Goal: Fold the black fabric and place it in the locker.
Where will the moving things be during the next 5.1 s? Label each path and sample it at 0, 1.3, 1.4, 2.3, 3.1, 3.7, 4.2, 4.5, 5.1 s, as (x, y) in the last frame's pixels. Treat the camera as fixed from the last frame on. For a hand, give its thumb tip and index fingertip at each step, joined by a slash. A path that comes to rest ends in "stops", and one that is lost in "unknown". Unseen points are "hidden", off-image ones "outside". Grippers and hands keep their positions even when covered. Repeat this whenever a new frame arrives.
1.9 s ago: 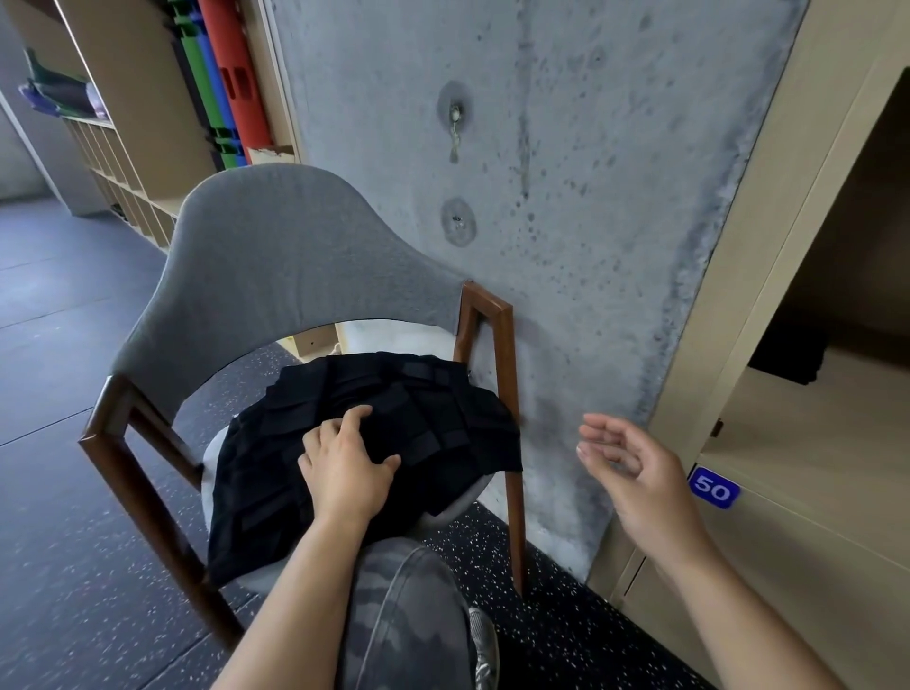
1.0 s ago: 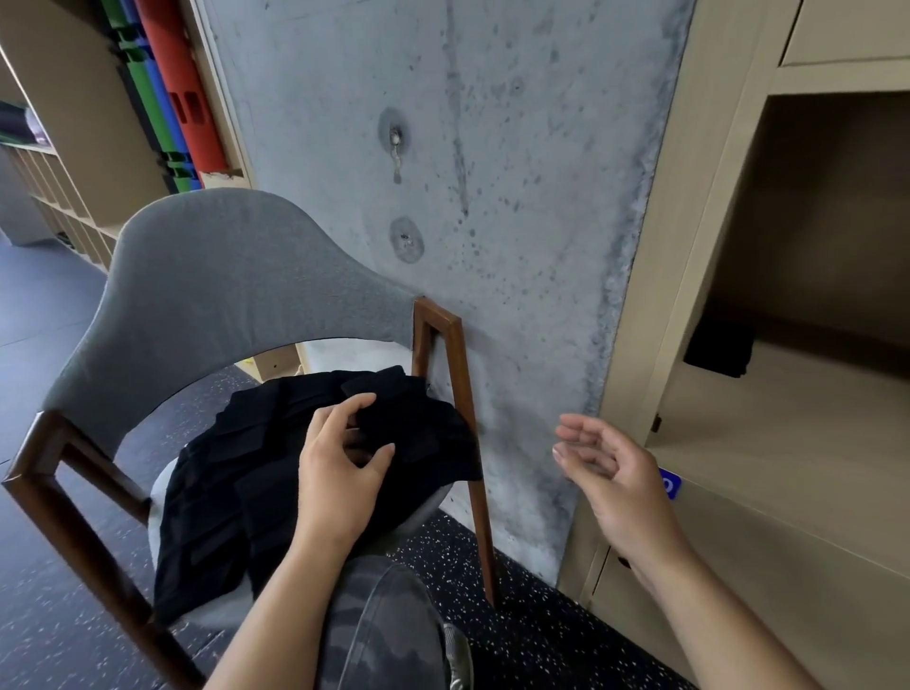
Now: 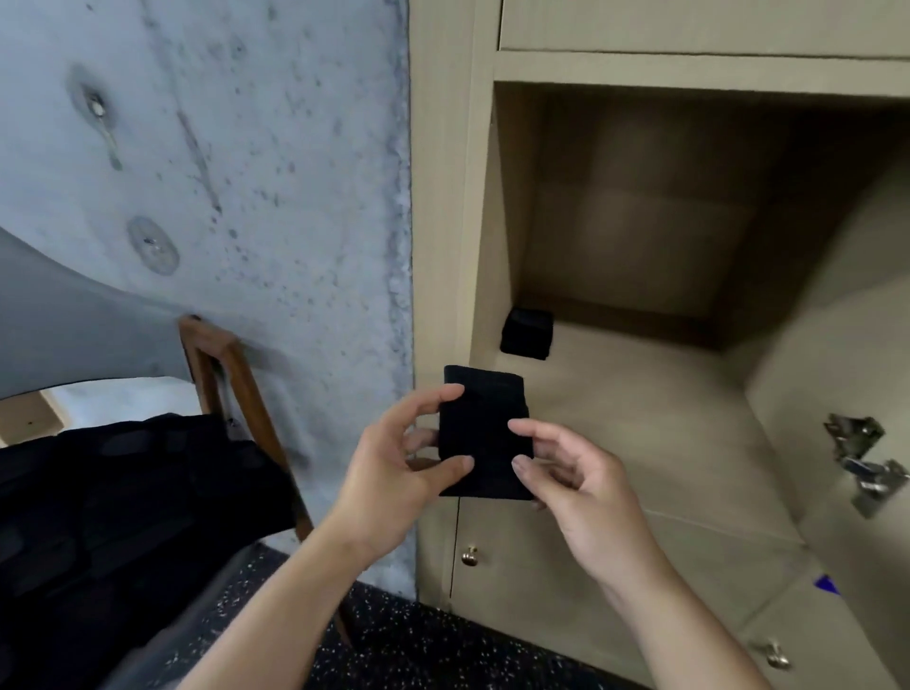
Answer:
folded black fabric piece: (483, 434) (538, 306) (534, 313) (531, 320) stops
left hand: (465, 461)/(459, 393) (515, 407)/(503, 355) (515, 409)/(505, 358) (516, 409)/(507, 358) (464, 410)/(470, 387) (267, 502)/(263, 457) outside outside outside
right hand: (510, 459)/(507, 422) (558, 315)/(561, 302) (551, 319)/(554, 306) (554, 336)/(553, 328) (523, 414)/(530, 394) (338, 477)/(344, 443) (157, 568)/(156, 524) (150, 574)/(146, 531) (213, 556)/(209, 518)

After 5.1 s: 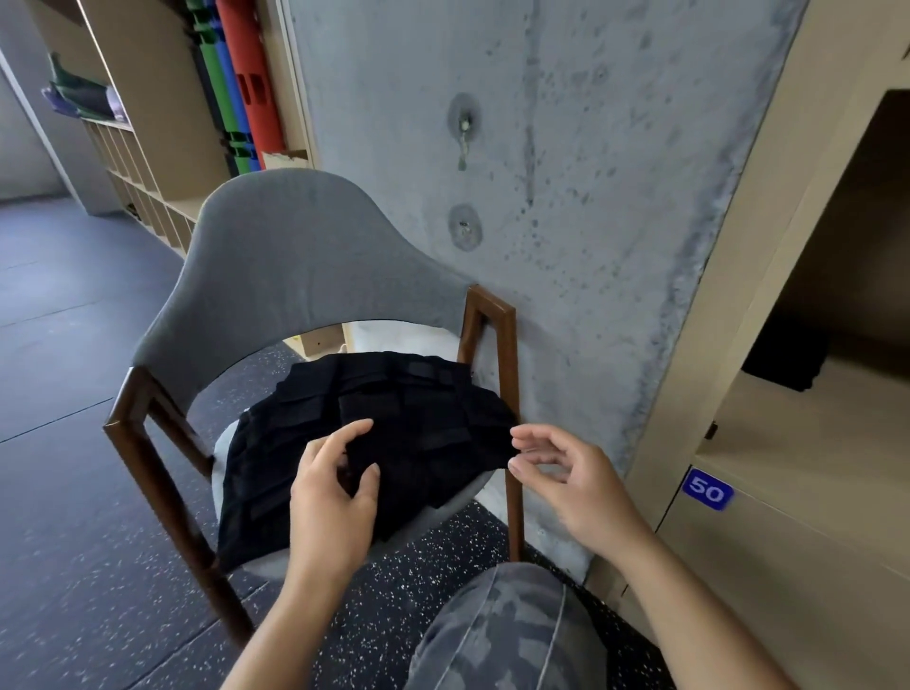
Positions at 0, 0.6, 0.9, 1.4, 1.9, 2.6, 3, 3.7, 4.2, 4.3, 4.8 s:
folded black fabric piece: (371, 431) (672, 409) (774, 429) (883, 468) (849, 466) (862, 408) (854, 395) stops
left hand: (376, 467)/(373, 422) (664, 437)/(671, 386) (748, 451)/(768, 402) (862, 511)/(874, 442) (842, 490)/(826, 432) (831, 425)/(803, 370) (831, 417)/(798, 365) (830, 418)/(798, 367) (839, 467)/(832, 416) (835, 472)/(832, 417) (659, 457)/(650, 396)
right hand: (512, 462)/(511, 434) (734, 444)/(737, 396) (820, 473)/(834, 420) outside (861, 500)/(891, 471) (884, 424)/(902, 408) (877, 411)/(894, 395) (878, 408)/(900, 394) (864, 456)/(877, 447) (853, 465)/(864, 452) (706, 445)/(718, 414)

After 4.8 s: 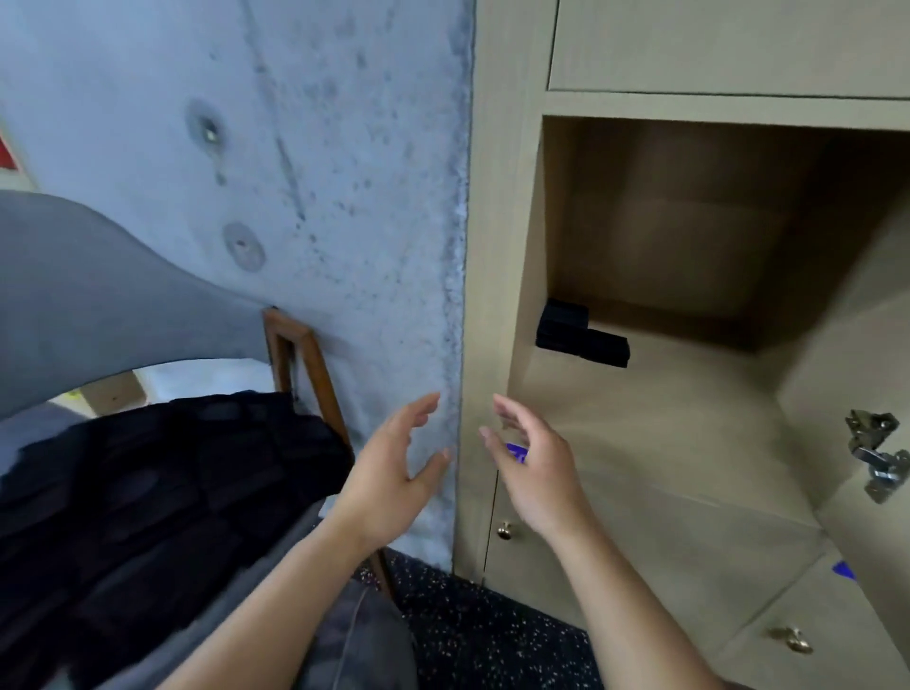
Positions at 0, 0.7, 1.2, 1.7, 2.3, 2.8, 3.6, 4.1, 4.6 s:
folded black fabric piece: hidden hidden hidden (234, 483) (239, 480) (236, 476) (275, 417) (454, 386) (583, 393)
left hand: (444, 450)/(431, 395) (210, 514)/(188, 472) (224, 487)/(208, 453) (227, 505)/(222, 457) (231, 503)/(229, 459) (220, 501)/(225, 460) (237, 437)/(240, 393) (421, 405)/(428, 368) (544, 400)/(549, 373)
right hand: (480, 429)/(490, 397) (280, 479)/(287, 434) (287, 475)/(292, 433) (307, 473)/(311, 433) (316, 471)/(320, 433) (314, 474)/(317, 434) (330, 464)/(331, 425) (480, 421)/(484, 382) (596, 420)/(602, 383)

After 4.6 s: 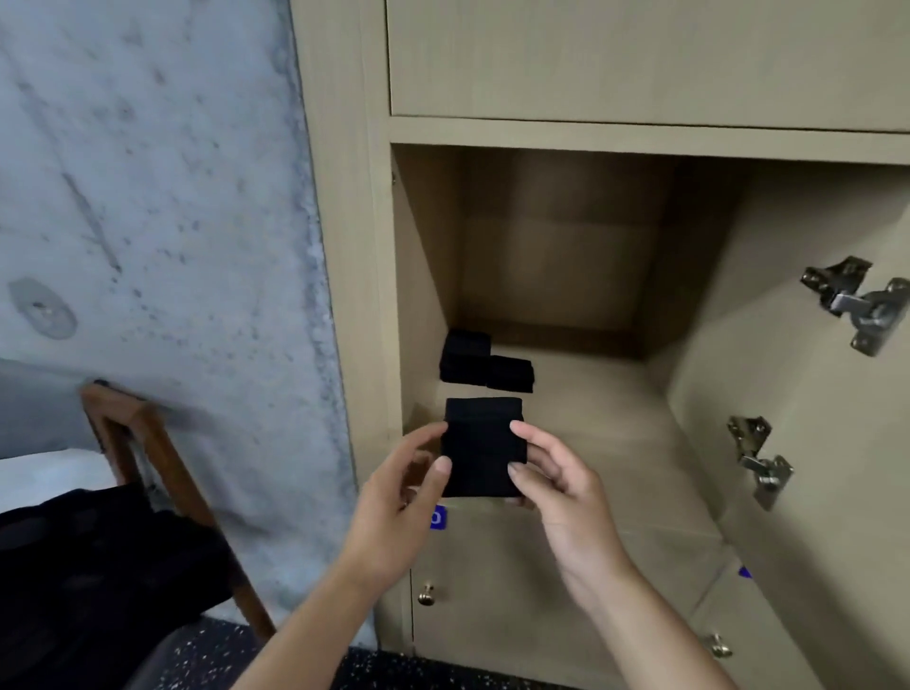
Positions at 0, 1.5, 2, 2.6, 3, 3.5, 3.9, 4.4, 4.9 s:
folded black fabric piece: (483, 447) (525, 369) (513, 369) stops
left hand: (443, 459)/(448, 424) (493, 431)/(489, 398) (494, 432)/(491, 398) (494, 433)/(491, 400) (495, 434)/(493, 401) (463, 467)/(465, 434) (355, 494)/(363, 463) (171, 538)/(160, 509) (168, 561)/(131, 516)
right hand: (505, 468)/(507, 427) (541, 377)/(547, 362) (532, 374)/(533, 361) (540, 378)/(535, 370) (539, 396)/(541, 384) (488, 454)/(485, 428) (391, 489)/(391, 460) (281, 547)/(285, 509) (296, 550)/(297, 516)

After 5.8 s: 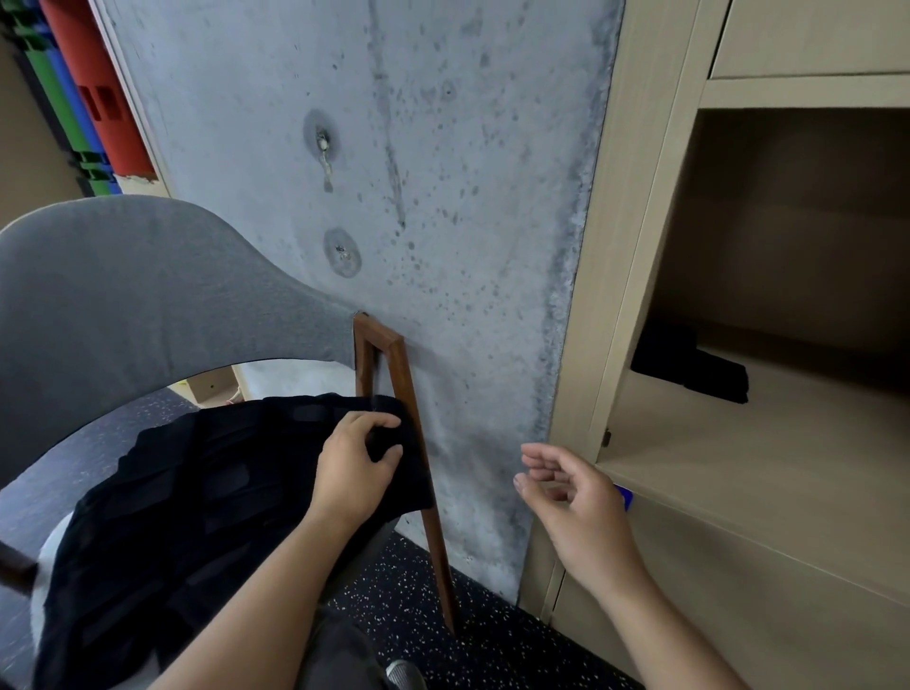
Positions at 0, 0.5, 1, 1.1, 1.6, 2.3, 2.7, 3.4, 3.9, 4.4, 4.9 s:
folded black fabric piece: (391, 435) (517, 434) (665, 450) (693, 447) (741, 441) (752, 364) (725, 365) (718, 369) stops
left hand: (398, 447)/(399, 421) (494, 447)/(496, 413) (639, 459)/(646, 422) (664, 460)/(676, 422) (717, 452)/(727, 420) (693, 437)/(693, 397) (700, 435)/(699, 400) (702, 436)/(698, 397) (698, 446)/(695, 403) (672, 468)/(679, 417) (516, 496)/(519, 447)
right hand: (517, 479)/(520, 450) (562, 461)/(562, 428) (699, 471)/(692, 440) (727, 469)/(724, 437) (773, 473)/(774, 442) (775, 386)/(781, 366) (748, 376)/(752, 360) (747, 385)/(744, 373) (759, 412)/(768, 396) (715, 451)/(729, 421) (549, 484)/(554, 442)

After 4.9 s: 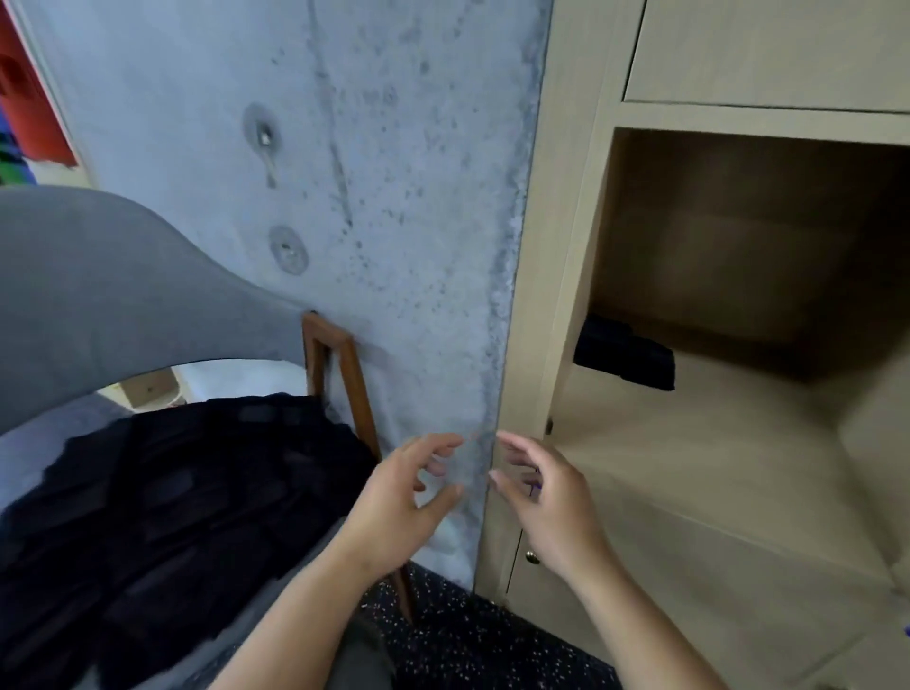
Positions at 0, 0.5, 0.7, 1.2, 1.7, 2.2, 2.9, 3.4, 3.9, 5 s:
folded black fabric piece: hidden hidden hidden hidden (70, 496) (62, 492) (57, 473) (310, 386) (552, 408) (667, 426)
left hand: (458, 486)/(460, 439) (279, 504)/(268, 467) (182, 517)/(161, 489) (176, 529)/(161, 501) (168, 536)/(179, 522) (131, 533)/(121, 520) (78, 541)/(63, 496) (293, 470)/(296, 414) (531, 489)/(555, 443) (639, 440)/(649, 412)
right hand: (488, 473)/(493, 433) (391, 489)/(391, 447) (362, 497)/(364, 451) (361, 498)/(362, 454) (365, 500)/(362, 457) (368, 502)/(367, 460) (362, 506)/(361, 463) (395, 474)/(396, 432) (576, 432)/(586, 384) (696, 442)/(703, 410)

